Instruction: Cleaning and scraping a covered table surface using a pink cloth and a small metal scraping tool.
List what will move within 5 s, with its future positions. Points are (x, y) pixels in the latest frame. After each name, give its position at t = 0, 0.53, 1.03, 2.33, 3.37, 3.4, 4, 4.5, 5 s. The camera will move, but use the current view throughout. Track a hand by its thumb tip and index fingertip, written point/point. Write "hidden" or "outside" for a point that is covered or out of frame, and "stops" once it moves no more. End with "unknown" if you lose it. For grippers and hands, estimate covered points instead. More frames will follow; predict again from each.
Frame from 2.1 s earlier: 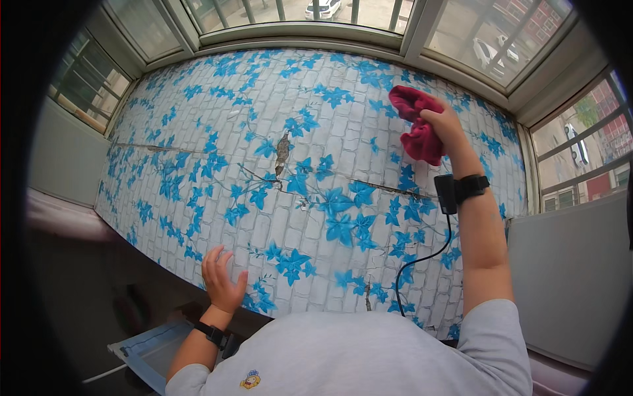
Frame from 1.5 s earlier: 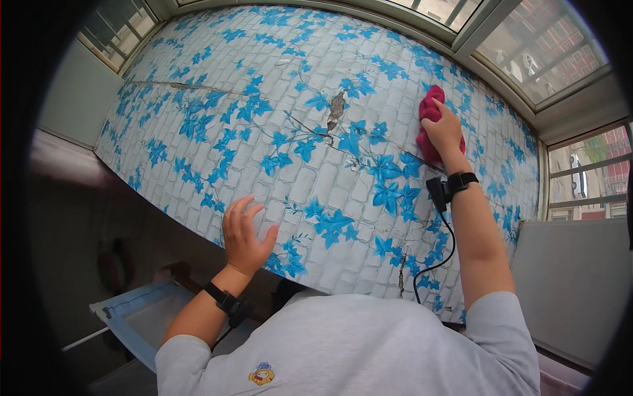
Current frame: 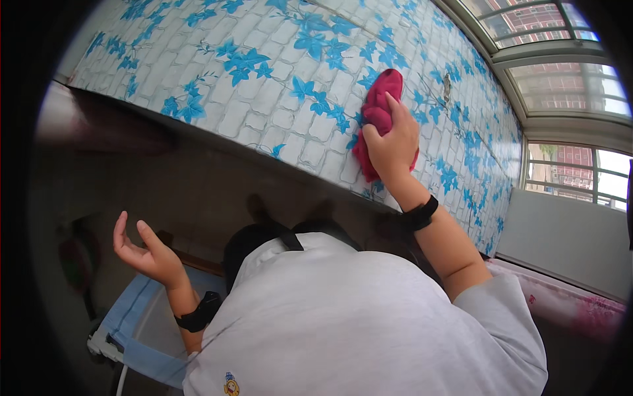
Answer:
pink cloth: (379, 117) (350, 67) (438, 178) (282, 1) (438, 159) (425, 149) (325, 74) (456, 174) (351, 93)
left hand: (140, 222)/(124, 217) (122, 214)/(105, 208) (153, 166)/(141, 154) (129, 288)/(116, 287) (267, 88)/(258, 65) (268, 89)/(258, 65) (263, 84)/(245, 48) (267, 86)/(251, 57) (258, 87)/(250, 58)
right hand: (380, 132)/(400, 104) (366, 52)/(367, 29) (423, 198)/(437, 170) outside (430, 154)/(452, 151) (418, 146)/(442, 140) (328, 55)/(340, 36) (445, 174)/(472, 174) (340, 113)/(355, 83)

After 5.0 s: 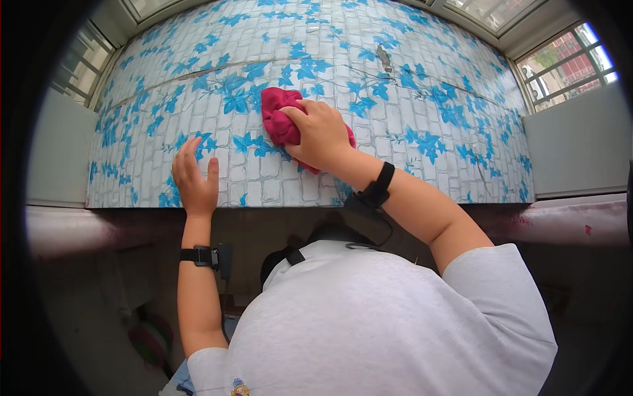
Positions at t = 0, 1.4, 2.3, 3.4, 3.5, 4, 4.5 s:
pink cloth: (289, 121) (440, 93) stops
left hand: (215, 157)/(199, 140) (372, 77)/(375, 78) (373, 64)/(374, 68) (369, 81)/(358, 82) (368, 80)/(357, 82) (357, 53)/(353, 54) (371, 81)/(364, 80)
right hand: (291, 142)/(287, 112) (442, 109)/(444, 86) stops

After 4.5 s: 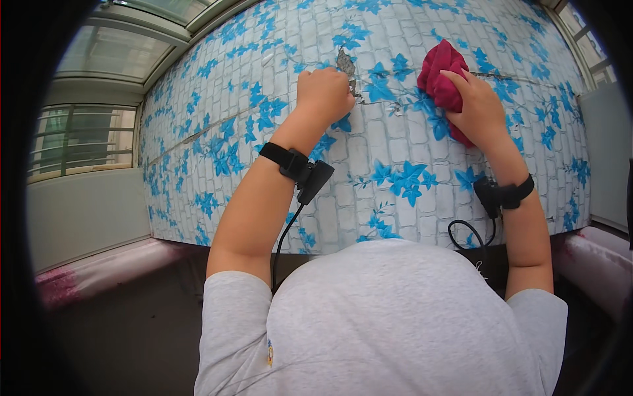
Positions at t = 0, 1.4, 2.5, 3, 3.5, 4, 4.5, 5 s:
left hand: (346, 96)/(340, 96) (319, 65)/(314, 66) (370, 62)/(370, 60) (355, 52)/(359, 51) (344, 60)/(344, 59) (354, 56)/(353, 55) (317, 63)/(322, 56) (321, 63)/(329, 55)

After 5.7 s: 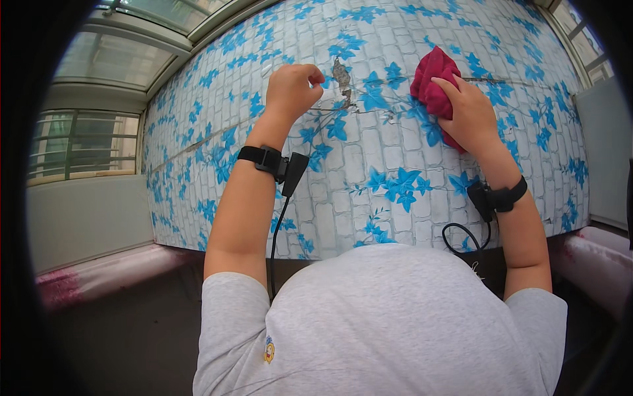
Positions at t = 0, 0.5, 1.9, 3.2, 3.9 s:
pink cloth: (435, 90) (436, 90) (433, 88) (466, 99) (505, 114)
left hand: (316, 84)/(319, 82) (315, 76)/(312, 83) (310, 75)/(303, 72) (396, 85)/(393, 84) (285, 160)/(270, 154)
right hand: (441, 113)/(437, 79) (441, 114)/(437, 79) (438, 113)/(435, 78) (475, 104)/(482, 67) (403, 85)/(395, 77)

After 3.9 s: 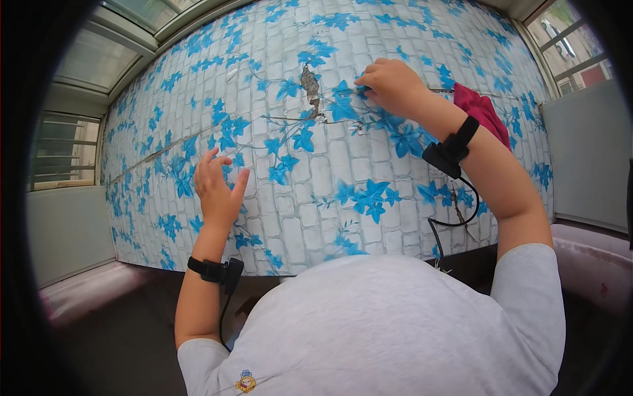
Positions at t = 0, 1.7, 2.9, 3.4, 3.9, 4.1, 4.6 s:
left hand: (246, 172)/(231, 166) (232, 179)/(217, 176) stops
right hand: (369, 95)/(361, 86) (365, 91)/(363, 86) (369, 90)/(368, 88) (373, 85)/(381, 82) (392, 78)/(400, 75) (393, 80)/(402, 77) (369, 121)/(366, 116)

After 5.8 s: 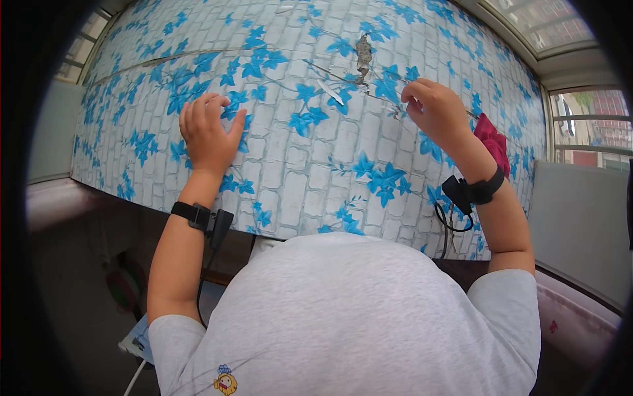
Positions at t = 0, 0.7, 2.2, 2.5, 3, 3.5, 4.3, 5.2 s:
right hand: (408, 102)/(406, 99) (399, 105)/(398, 105) (401, 111)/(406, 109) (407, 105)/(412, 102) (407, 94)/(405, 90) (406, 116)/(400, 114) (403, 115)/(408, 112) (400, 113)/(410, 113)

